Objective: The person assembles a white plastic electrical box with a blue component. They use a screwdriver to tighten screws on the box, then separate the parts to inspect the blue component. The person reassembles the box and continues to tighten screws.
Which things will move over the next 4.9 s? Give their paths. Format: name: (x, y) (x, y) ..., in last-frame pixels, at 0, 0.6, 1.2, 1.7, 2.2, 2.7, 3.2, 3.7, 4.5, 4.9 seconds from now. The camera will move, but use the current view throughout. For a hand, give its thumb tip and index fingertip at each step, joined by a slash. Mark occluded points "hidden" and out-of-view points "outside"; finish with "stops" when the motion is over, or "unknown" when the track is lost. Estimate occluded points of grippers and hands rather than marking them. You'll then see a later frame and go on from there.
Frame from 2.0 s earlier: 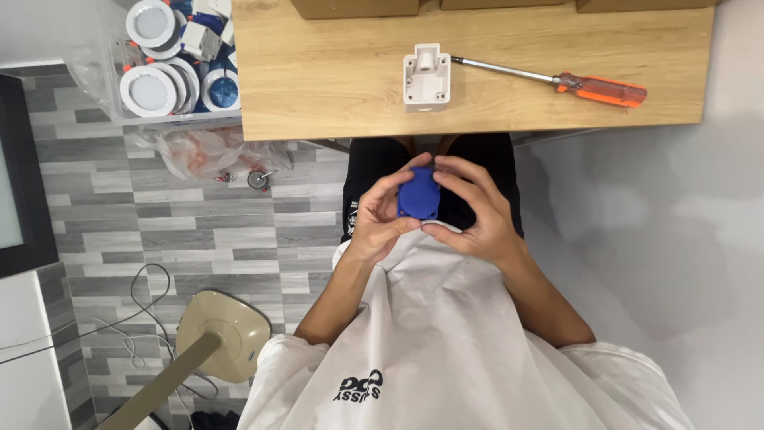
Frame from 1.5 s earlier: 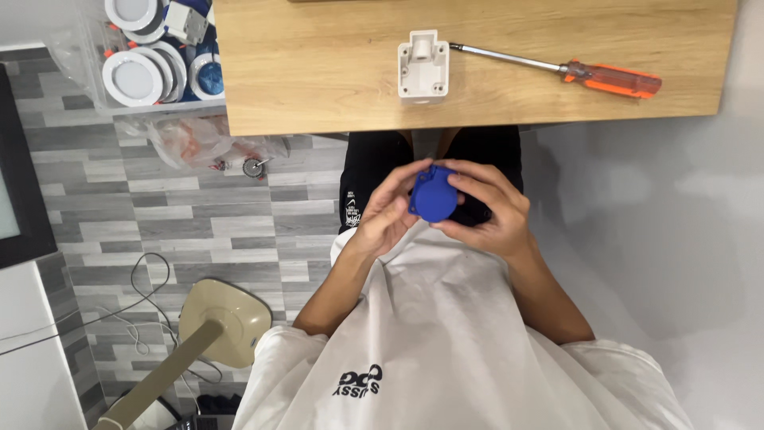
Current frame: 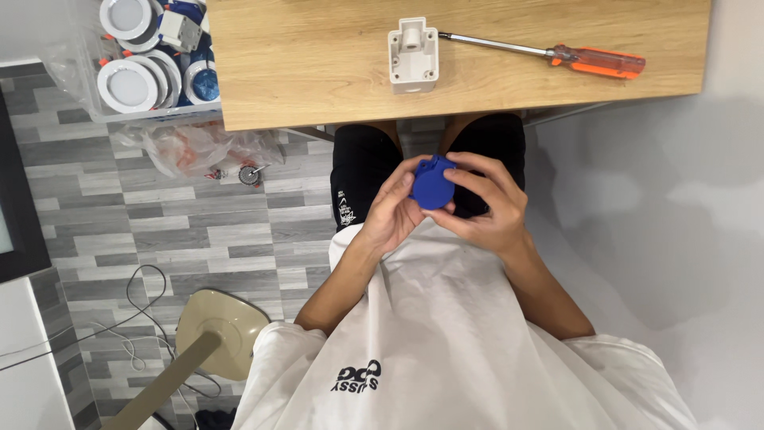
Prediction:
blue flip-lid socket: (432, 184) (438, 181) (444, 181) (438, 183) (433, 184) (439, 186) (435, 182) (445, 171) (440, 173) (442, 177)
left hand: (409, 177)/(433, 158) (412, 172)/(436, 155) (417, 177)/(442, 162) (413, 176)/(436, 160) (411, 175)/(435, 160) (443, 212)/(433, 158) (444, 199)/(435, 163) (433, 189)/(418, 141) (436, 194)/(430, 159) (439, 201)/(425, 153)
right hand: (425, 200)/(443, 167) (448, 203)/(465, 159) (500, 149)/(492, 136) (452, 200)/(486, 149) (427, 209)/(466, 165) (463, 196)/(471, 157) (458, 187)/(458, 157) (467, 181)/(472, 158) (464, 183)/(462, 147) (453, 191)/(463, 160)

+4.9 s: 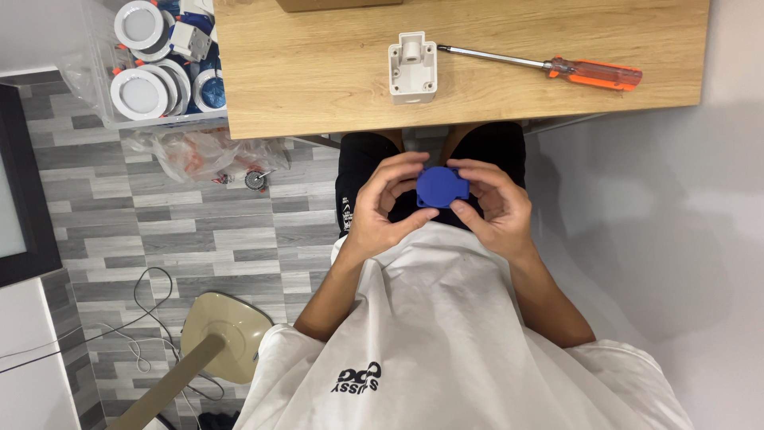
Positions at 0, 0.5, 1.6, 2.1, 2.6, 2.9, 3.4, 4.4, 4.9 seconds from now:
left hand: (438, 212)/(423, 164) (433, 203)/(425, 166) (429, 198)/(423, 162) (426, 197)/(426, 194) (428, 204)/(416, 157) (428, 202)/(418, 155) (429, 205)/(429, 198) unknown
right hand: (452, 202)/(462, 171) (455, 202)/(462, 162) (448, 196)/(455, 173) (460, 185)/(451, 157) (438, 204)/(446, 167) (434, 207)/(442, 175) (446, 193)/(446, 162) (458, 202)/(460, 175) (464, 197)/(461, 176)

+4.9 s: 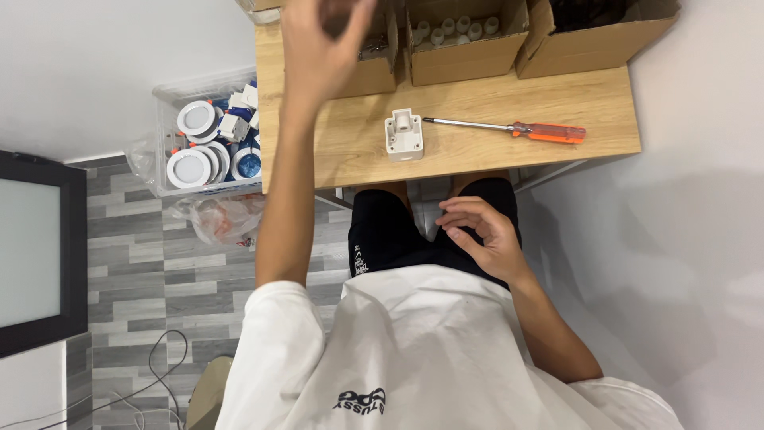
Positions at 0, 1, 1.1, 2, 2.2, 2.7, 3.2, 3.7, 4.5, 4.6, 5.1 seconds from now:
empty white plastic electrical box: (403, 135) (403, 174) (407, 188) (433, 218) (432, 218) (431, 217) (435, 212) (436, 224) stops
right hand: (451, 229)/(447, 212) (446, 214)/(444, 192) (449, 211)/(447, 184) (455, 230)/(458, 191) (456, 231)/(458, 192) (449, 234)/(455, 192) (455, 236)/(460, 189) (438, 249)/(455, 188) (437, 251)/(452, 199) (436, 251)/(452, 199) (431, 251)/(450, 198)

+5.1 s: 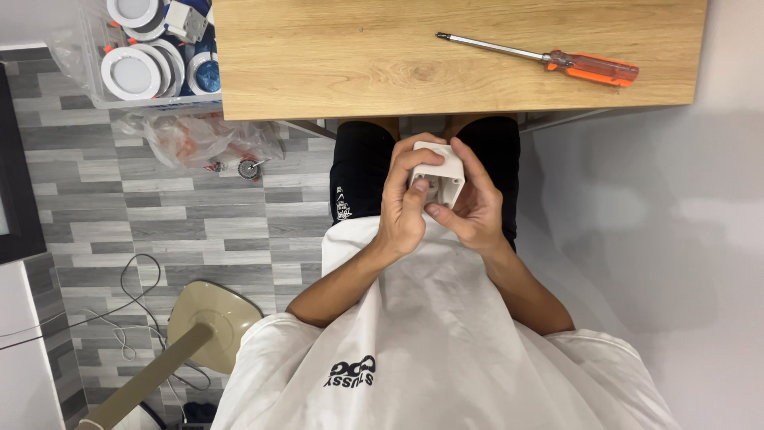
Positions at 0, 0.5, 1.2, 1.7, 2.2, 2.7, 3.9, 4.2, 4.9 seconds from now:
left hand: (420, 177)/(444, 160) (420, 176)/(446, 160) (417, 176)/(445, 161) (416, 177)/(444, 162) (417, 187)/(444, 162) (412, 191)/(444, 167) (411, 181)/(408, 172) (413, 181)/(414, 154) (420, 209)/(422, 151)
right hand: (430, 204)/(460, 143) (431, 202)/(460, 143) (429, 203)/(459, 145) (428, 204)/(458, 145) (431, 211)/(458, 147) (428, 213)/(455, 151) (438, 210)/(467, 145) (431, 206)/(474, 136) (423, 212)/(459, 159)

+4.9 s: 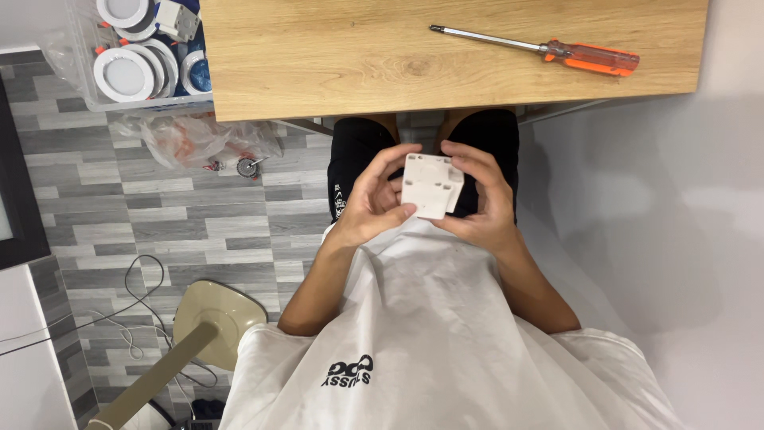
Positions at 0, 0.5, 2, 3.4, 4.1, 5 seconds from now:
left hand: (417, 209)/(417, 150) (417, 218)/(415, 166) (433, 205)/(422, 140) outside outside outside
right hand: (420, 213)/(455, 159) (418, 219)/(448, 160) (429, 196)/(454, 153) (486, 109)/(497, 92) (519, 110)/(553, 76) (467, 123)/(522, 56)

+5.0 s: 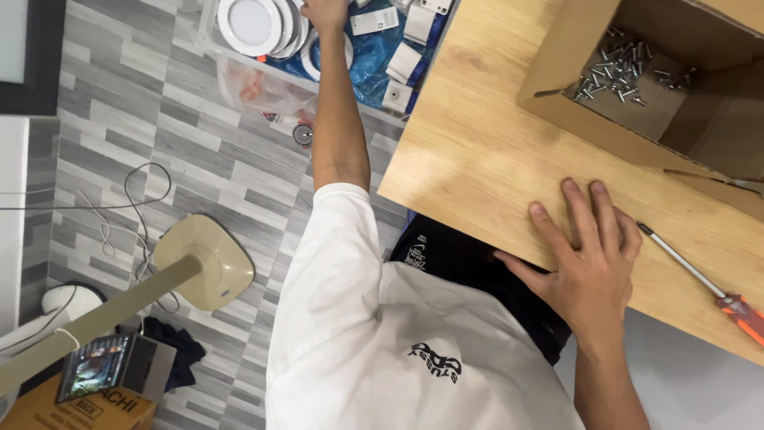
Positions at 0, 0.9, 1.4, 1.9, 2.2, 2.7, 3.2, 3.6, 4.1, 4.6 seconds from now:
assembled white box with blue socket: hidden (344, 156) (408, 258) (415, 263) (416, 263) (418, 262) (415, 246) (414, 245) stops
white cable gland nut: hidden hidden (395, 236) (404, 238) stops
left hand: outside (344, 164)/(330, 127) (402, 264)/(413, 223) (406, 244)/(422, 227) (416, 246)/(417, 226) (416, 254)/(417, 230) (416, 255)/(405, 244) (417, 253)/(407, 244) (417, 252)/(404, 246) (415, 252)/(401, 242)
right hand: (492, 250)/(534, 208) (473, 287)/(490, 248) (413, 264)/(430, 212) (416, 258)/(424, 223) (417, 260)/(427, 224) stops

